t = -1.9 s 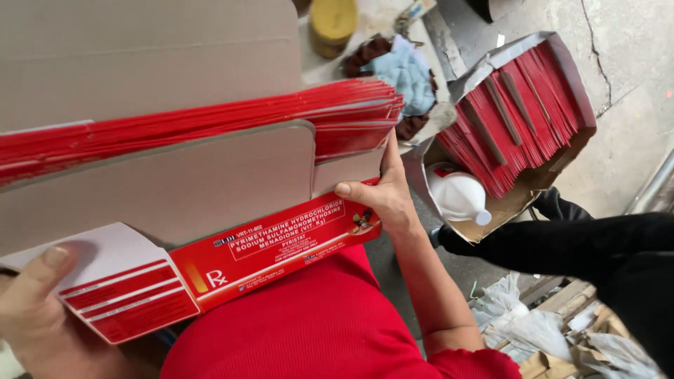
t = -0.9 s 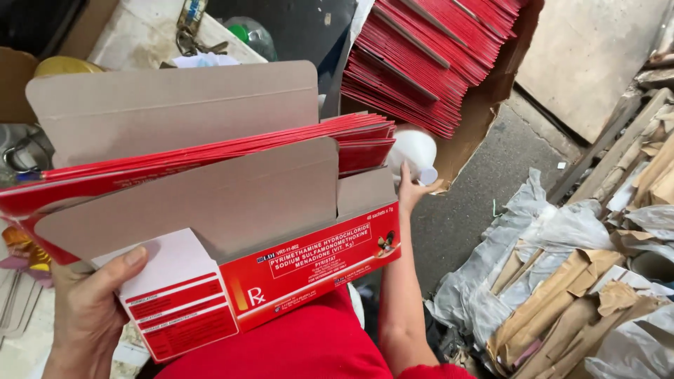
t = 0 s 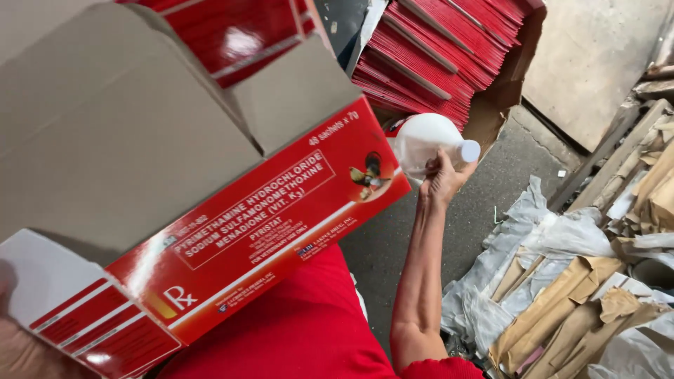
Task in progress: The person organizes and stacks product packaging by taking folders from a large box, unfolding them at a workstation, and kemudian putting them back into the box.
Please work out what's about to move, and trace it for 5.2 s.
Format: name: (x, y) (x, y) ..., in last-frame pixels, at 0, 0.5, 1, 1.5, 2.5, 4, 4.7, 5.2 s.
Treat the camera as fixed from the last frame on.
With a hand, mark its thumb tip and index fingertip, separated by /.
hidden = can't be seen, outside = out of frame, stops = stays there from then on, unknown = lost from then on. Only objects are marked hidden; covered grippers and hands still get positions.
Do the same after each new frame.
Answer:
bundle of flat red cartons: (190, 179) (175, 188) (42, 234) outside outside outside (507, 268) (470, 241)
white plastic jug: (430, 146) (454, 197) outside outside hidden outside hidden hidden
long row of flat red cartons: (437, 55) (437, 55) (437, 55) (437, 55) (437, 55) (437, 55) (461, 96) (480, 86)
left hand: outside/(65, 261) outside/(7, 269) outside outside outside (628, 373)/(649, 342) (408, 174)/(402, 177) (420, 126)/(428, 123)
right hand: (440, 150)/(472, 146) (475, 209)/(544, 174) outside/(591, 340) outside outside (547, 209)/(503, 173) (527, 233)/(476, 223) (489, 211)/(451, 212)

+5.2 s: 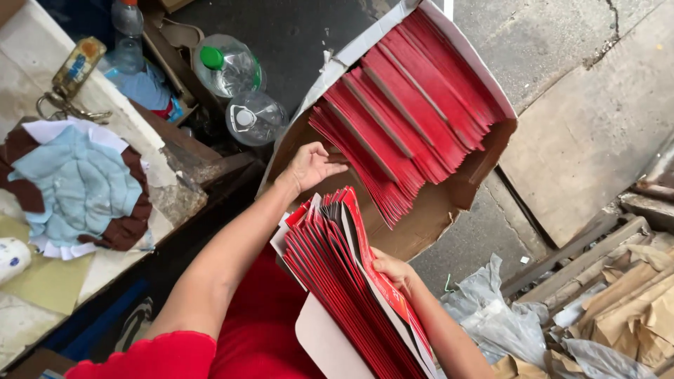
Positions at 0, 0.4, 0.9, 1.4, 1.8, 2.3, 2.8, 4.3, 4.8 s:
bundle of flat red cartons: (353, 290) (328, 269) (315, 255) (321, 239) (321, 232) (319, 222) (319, 220) (326, 224) (321, 224)
long row of flat red cartons: (405, 116) (387, 137) stops
left hand: (324, 149)/(336, 147) (302, 176)/(313, 172) (292, 177)/(301, 171) (287, 183)/(293, 176) (280, 180)/(287, 173) (275, 183)/(283, 179) (298, 194)/(272, 185) (301, 202)/(300, 170) (292, 230)/(328, 210)
right hand: (376, 263)/(349, 250) (347, 224)/(334, 222) (323, 218)/(331, 197) (340, 202)/(340, 186) (335, 202)/(338, 196) (318, 223)/(328, 176) (327, 205)/(330, 174) (321, 268)/(345, 229) (326, 275)/(352, 233)

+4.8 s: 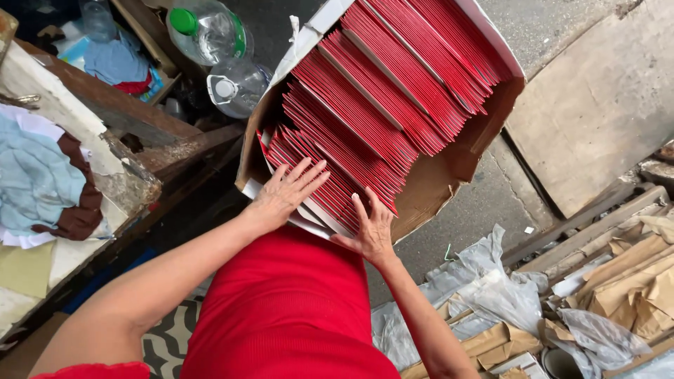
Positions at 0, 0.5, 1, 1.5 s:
left hand: (291, 197)/(327, 171) (301, 188)/(325, 168) (302, 185)/(328, 164) (309, 180)/(331, 163)
right hand: (333, 240)/(356, 194) (344, 230)/(347, 197) (354, 226)/(362, 184) (364, 207)/(378, 181)

